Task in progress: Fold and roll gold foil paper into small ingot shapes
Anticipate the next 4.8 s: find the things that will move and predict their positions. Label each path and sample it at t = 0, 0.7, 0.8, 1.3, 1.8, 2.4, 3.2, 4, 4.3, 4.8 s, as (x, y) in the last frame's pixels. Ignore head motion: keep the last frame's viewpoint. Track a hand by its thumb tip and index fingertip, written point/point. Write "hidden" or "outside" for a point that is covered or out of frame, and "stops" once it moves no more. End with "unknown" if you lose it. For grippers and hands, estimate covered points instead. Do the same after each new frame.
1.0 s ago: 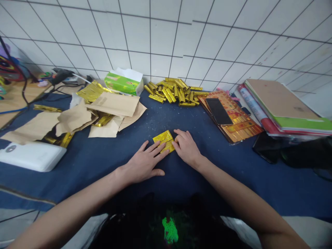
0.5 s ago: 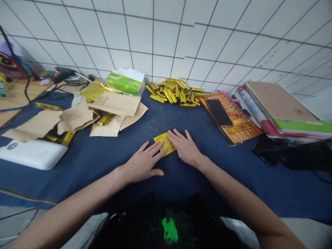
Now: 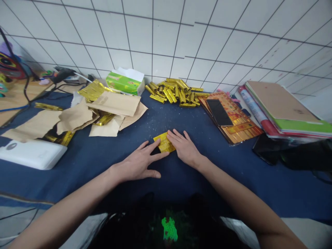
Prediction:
left hand: (160, 177)/(168, 154) (163, 179)/(168, 157) (163, 178)/(168, 155) (166, 180)/(166, 155) (167, 177)/(163, 155) stops
right hand: (178, 145)/(166, 136) (177, 144)/(166, 136) (177, 144)/(166, 137) (177, 144)/(166, 136) (176, 144)/(166, 136) (177, 144)/(166, 137) (166, 160)/(165, 138) (168, 146)/(159, 139) (169, 143)/(162, 134) (170, 136)/(167, 125)

